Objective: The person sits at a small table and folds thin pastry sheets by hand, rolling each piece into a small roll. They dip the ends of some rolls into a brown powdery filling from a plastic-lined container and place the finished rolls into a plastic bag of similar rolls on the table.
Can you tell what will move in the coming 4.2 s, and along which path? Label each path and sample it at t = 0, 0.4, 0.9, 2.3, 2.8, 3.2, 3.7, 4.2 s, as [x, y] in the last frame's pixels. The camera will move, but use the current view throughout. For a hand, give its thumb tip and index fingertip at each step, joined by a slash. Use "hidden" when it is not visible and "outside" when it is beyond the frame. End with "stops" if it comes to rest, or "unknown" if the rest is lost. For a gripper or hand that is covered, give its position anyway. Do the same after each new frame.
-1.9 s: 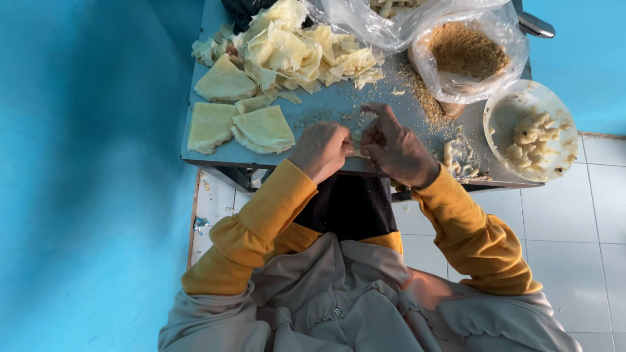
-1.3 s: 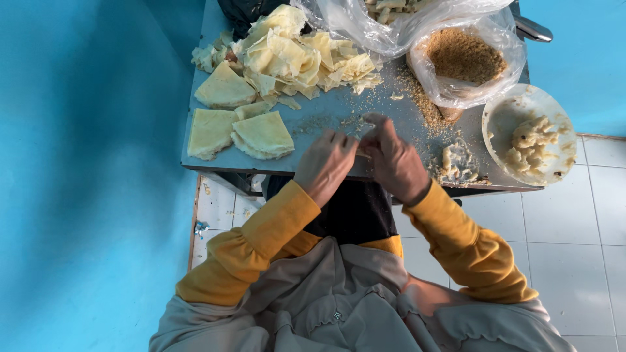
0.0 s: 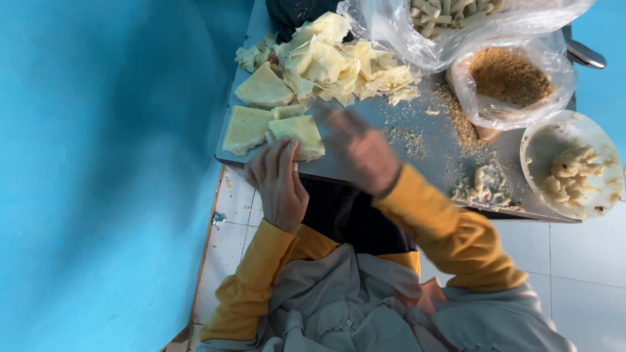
thin pastry sheet: [297, 135] [297, 132] [315, 114] [395, 169] [391, 174] [395, 171] [398, 168] [394, 173]
left hand: [294, 164]/[293, 143] [292, 166]/[296, 149] [309, 157]/[311, 137] [375, 185]/[376, 173] [377, 189]/[379, 177] [379, 186]/[382, 175] [377, 183]/[378, 174] [373, 188]/[375, 177]
right hand: [345, 135]/[335, 109] [311, 143]/[307, 111] [332, 113]/[333, 90] [509, 190]/[497, 174] [403, 179]/[392, 149] [408, 188]/[393, 149] [445, 160]/[427, 153] [464, 79]/[471, 63]

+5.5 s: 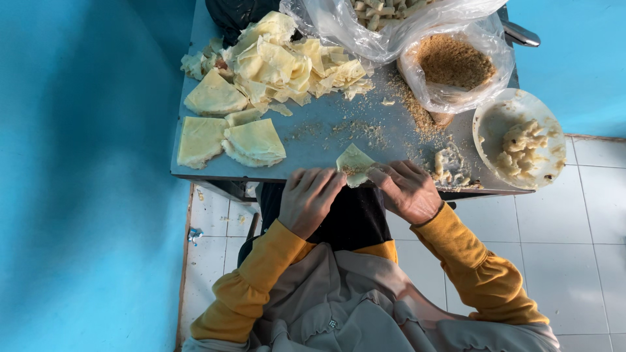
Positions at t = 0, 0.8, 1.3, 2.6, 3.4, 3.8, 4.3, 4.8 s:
thin pastry sheet: [355, 165] [352, 161] [356, 157] [354, 153] [352, 142] hidden hidden hidden
thin pastry sheet: hidden hidden hidden hidden hidden [259, 139] [267, 133] [327, 130]
left hand: [338, 184]/[342, 173] [350, 164]/[347, 161] [345, 170]/[347, 161] [344, 172]/[343, 162] [327, 157]/[312, 123] [262, 179]/[255, 158] [270, 177]/[268, 153] [312, 142]/[311, 129]
right hand: [379, 188]/[373, 172] [360, 169]/[359, 130] [365, 163]/[359, 134] [362, 160]/[368, 129] [360, 149]/[359, 111] [397, 49]/[393, 9] [280, 129]/[274, 96] [342, 126]/[342, 99]

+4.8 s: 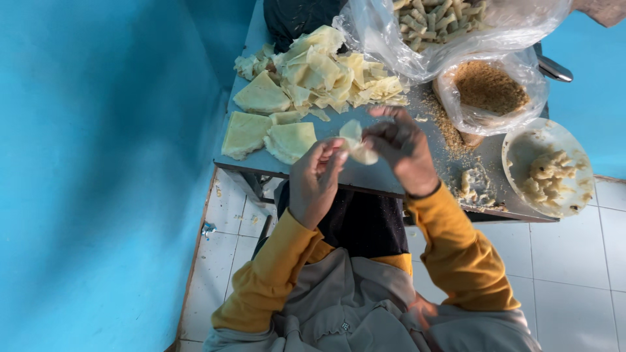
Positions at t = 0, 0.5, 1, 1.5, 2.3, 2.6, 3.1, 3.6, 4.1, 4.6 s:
thin pastry sheet: [356, 143] [369, 157] [369, 169] [370, 175] [372, 179] [374, 172] [376, 172] [376, 173] [366, 172] [373, 169]
left hand: [341, 152]/[341, 140] [345, 153]/[353, 144] [335, 177]/[344, 162] [352, 195]/[355, 184] [357, 197]/[363, 185] [357, 194]/[364, 181] [357, 191]/[359, 183] [358, 184]/[349, 173] [354, 180]/[348, 177] [361, 171]/[355, 168]
right hand: [370, 141]/[373, 115] [386, 155]/[397, 130] [391, 193]/[385, 187] [482, 203]/[462, 182] [384, 185]/[370, 154] [394, 174]/[382, 158] [477, 97]/[467, 86] [466, 101]/[470, 85] [373, 179]/[374, 172] [391, 165]/[395, 154]

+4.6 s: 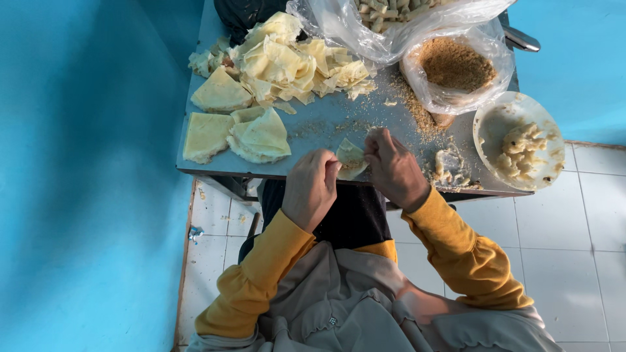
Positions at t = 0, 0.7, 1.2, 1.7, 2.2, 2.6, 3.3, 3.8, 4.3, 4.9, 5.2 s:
thin pastry sheet: [351, 160] [355, 158] [354, 156] [350, 150] [348, 154] [345, 151] [347, 149] [344, 141] hidden hidden hidden
thin pastry sheet: hidden hidden hidden hidden hidden [259, 134] [259, 134] [259, 134] [274, 134] [332, 134] [343, 135]
left hand: [338, 164]/[332, 162] [345, 179]/[350, 163] [347, 179]/[354, 163] [343, 162]/[346, 154] [344, 158]/[342, 155] [340, 168]/[339, 159] [341, 176]/[339, 155] [306, 147]/[296, 117] [268, 124]/[263, 120] [321, 131]/[317, 117] [336, 133]/[332, 131]
right hand: [369, 154]/[372, 143] [375, 158]/[366, 136] [376, 154]/[366, 135] [354, 154]/[354, 137] [357, 159]/[353, 136] [361, 165]/[357, 146] [360, 168]/[353, 141] [352, 145]/[347, 109] [323, 98]/[330, 48] [343, 124]/[332, 86] [354, 138]/[355, 89]

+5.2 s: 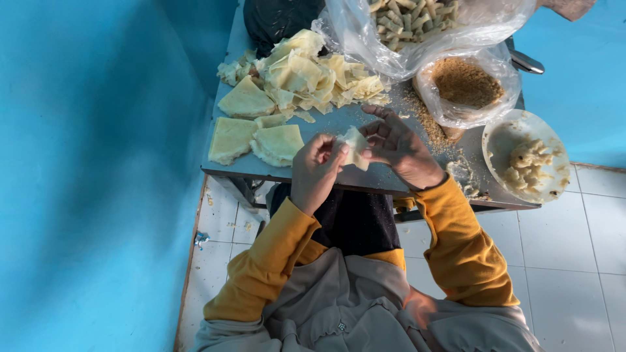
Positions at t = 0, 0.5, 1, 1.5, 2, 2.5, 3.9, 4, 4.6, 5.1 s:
thin pastry sheet: [354, 148] [355, 159] [366, 163] [365, 164] [360, 173] [360, 170] [367, 167] [368, 168] [363, 173] [349, 174]
left hand: [347, 146]/[343, 144] [344, 154]/[344, 142] [362, 163]/[353, 139] [353, 169]/[357, 160] [357, 189]/[356, 170] [369, 193]/[368, 178] [360, 183]/[355, 178] [353, 177]/[349, 173] [344, 177]/[335, 169] [338, 174]/[333, 172]
right hand: [364, 151]/[366, 105] [372, 155]/[377, 114] [378, 161]/[375, 123] [417, 155]/[415, 131] [470, 190]/[446, 171] [441, 177]/[416, 166] [438, 135]/[431, 129] [456, 101]/[458, 94] [447, 86]/[449, 76] [353, 169]/[357, 162]

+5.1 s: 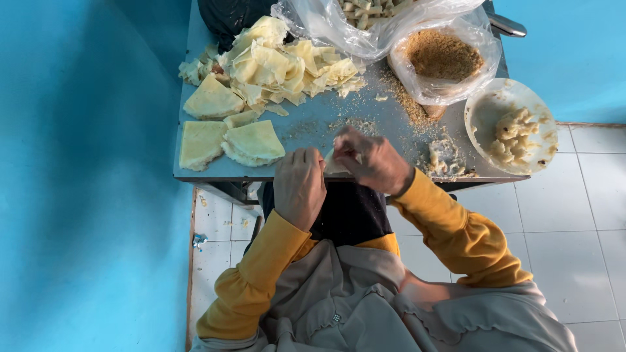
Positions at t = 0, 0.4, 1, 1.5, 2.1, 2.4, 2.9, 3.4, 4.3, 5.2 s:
thin pastry sheet: [335, 163] [349, 159] [349, 159] [348, 152] [344, 156] [346, 149] [347, 154] [343, 141] hidden hidden
thin pastry sheet: hidden hidden hidden hidden hidden hidden [253, 143] [253, 143] [257, 136] [333, 127]
left hand: [324, 164]/[319, 162] [330, 167]/[324, 166] [342, 174]/[346, 162] [340, 164]/[343, 154] [338, 153]/[337, 150] [334, 162]/[335, 154] [338, 172]/[341, 157] [344, 154]/[325, 121] [253, 164]/[254, 151] [303, 132]/[302, 118]
right hand: [338, 157]/[341, 150] [372, 162]/[369, 152] [373, 159]/[373, 126] [352, 161]/[351, 142] [351, 152]/[350, 128] [354, 160]/[354, 143] [356, 163]/[352, 142] [369, 150]/[353, 124] [279, 141]/[270, 111] [359, 103]/[356, 82]

